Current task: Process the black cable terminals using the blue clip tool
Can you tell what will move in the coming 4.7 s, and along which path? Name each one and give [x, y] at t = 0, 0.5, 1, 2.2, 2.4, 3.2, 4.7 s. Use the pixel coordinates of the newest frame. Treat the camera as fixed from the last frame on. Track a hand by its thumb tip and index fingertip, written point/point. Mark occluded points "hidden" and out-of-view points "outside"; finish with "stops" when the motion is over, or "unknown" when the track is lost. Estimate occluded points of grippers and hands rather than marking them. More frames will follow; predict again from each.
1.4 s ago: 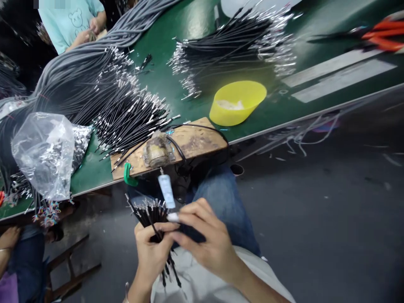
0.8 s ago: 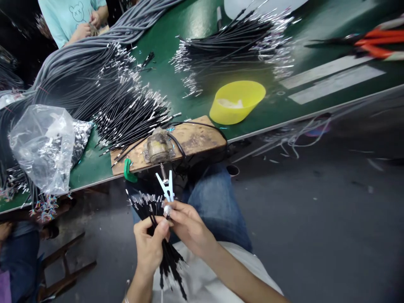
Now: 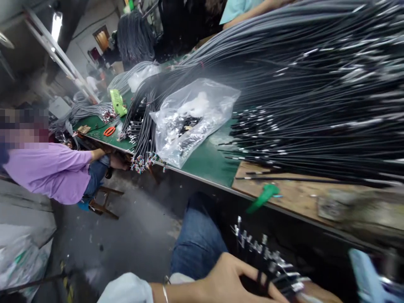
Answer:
bundle of short black cables: [262, 269] [260, 278] [269, 267] [273, 269] [272, 280] [265, 289] [279, 285]
light blue clip: [376, 282] [376, 282] [392, 279] outside stops
left hand: outside outside/[301, 302] [323, 300]/outside [321, 295]/[335, 299] [313, 302]/outside outside outside

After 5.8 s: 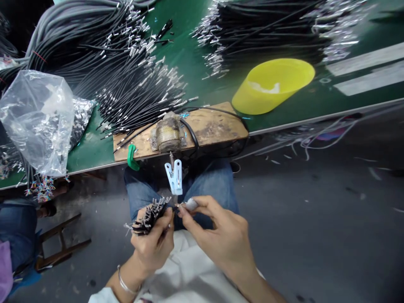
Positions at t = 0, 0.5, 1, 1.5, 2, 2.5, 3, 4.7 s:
bundle of short black cables: [149, 222] [159, 223] [152, 217] [139, 204] [144, 210] [158, 224] [155, 224] [148, 222]
left hand: [167, 221]/[174, 213] [174, 211]/[177, 222] [174, 214]/[174, 215] [162, 204]/[167, 201] [166, 209]/[175, 206] [177, 222]/[176, 219] [171, 215]/[175, 223] [177, 223]/[173, 215]
right hand: [184, 205]/[185, 211] [178, 198]/[180, 196] [179, 207]/[180, 214] unknown

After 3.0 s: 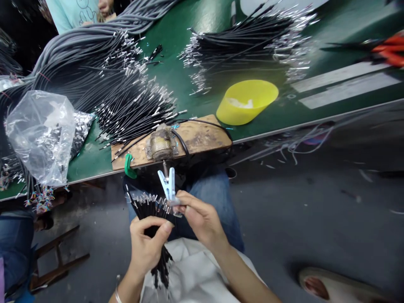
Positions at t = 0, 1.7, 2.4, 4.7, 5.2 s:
bundle of short black cables: [153, 231] [147, 229] [150, 210] [238, 25] hidden
left hand: [168, 221]/[172, 230] [173, 228]/[170, 222] [172, 204]/[175, 205] unknown
right hand: [178, 206]/[171, 215] [167, 212]/[170, 210] [170, 169]/[161, 183] outside [235, 30]/[246, 12]

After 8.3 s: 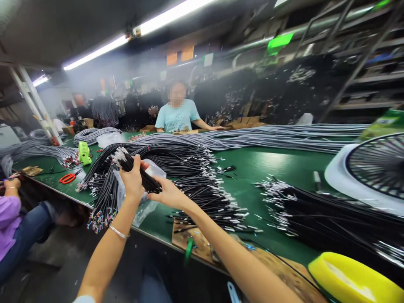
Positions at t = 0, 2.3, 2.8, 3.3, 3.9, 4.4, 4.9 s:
bundle of short black cables: [138, 172] hidden [104, 174] [106, 170] [147, 291] outside outside
right hand: [147, 198]/[143, 189] [116, 176]/[120, 186] [112, 176]/[117, 184] [126, 188]/[127, 197] [172, 292]/outside outside outside

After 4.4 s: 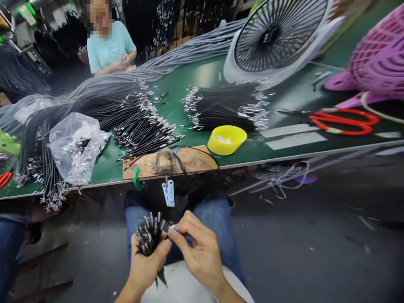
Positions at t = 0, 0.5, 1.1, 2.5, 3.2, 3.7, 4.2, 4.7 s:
bundle of short black cables: [129, 237] [157, 240] [152, 224] [154, 222] [154, 230] [157, 236] [154, 230] [158, 235]
right hand: [172, 224]/[174, 242] [177, 213]/[168, 221] [171, 211]/[169, 219] [173, 212]/[176, 223] [165, 210]/[166, 217] [168, 210]/[164, 216] [168, 210]/[171, 221] [170, 210]/[172, 219]

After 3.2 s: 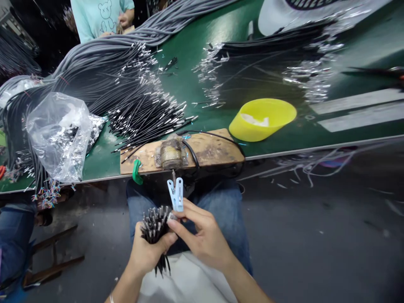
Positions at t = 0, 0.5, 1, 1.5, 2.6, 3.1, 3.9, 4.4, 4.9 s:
bundle of short black cables: [156, 236] [160, 244] [156, 234] [160, 242] [158, 236] [158, 228] [150, 222] [148, 227] [152, 236]
left hand: [175, 231]/[174, 232] [171, 232]/[175, 236] [175, 228]/[173, 234] [172, 230]/[176, 239] [171, 224]/[172, 232] [184, 231]/[179, 231] [178, 219]/[176, 221] [164, 219]/[166, 217] [167, 229]/[171, 231]
right hand: [169, 216]/[170, 224] [173, 216]/[168, 220] [173, 215]/[176, 228] [176, 214]/[178, 225] [181, 216]/[180, 212] [180, 217]/[183, 227] [185, 173]/[167, 190] [160, 241]/[150, 236] [170, 219]/[166, 223]

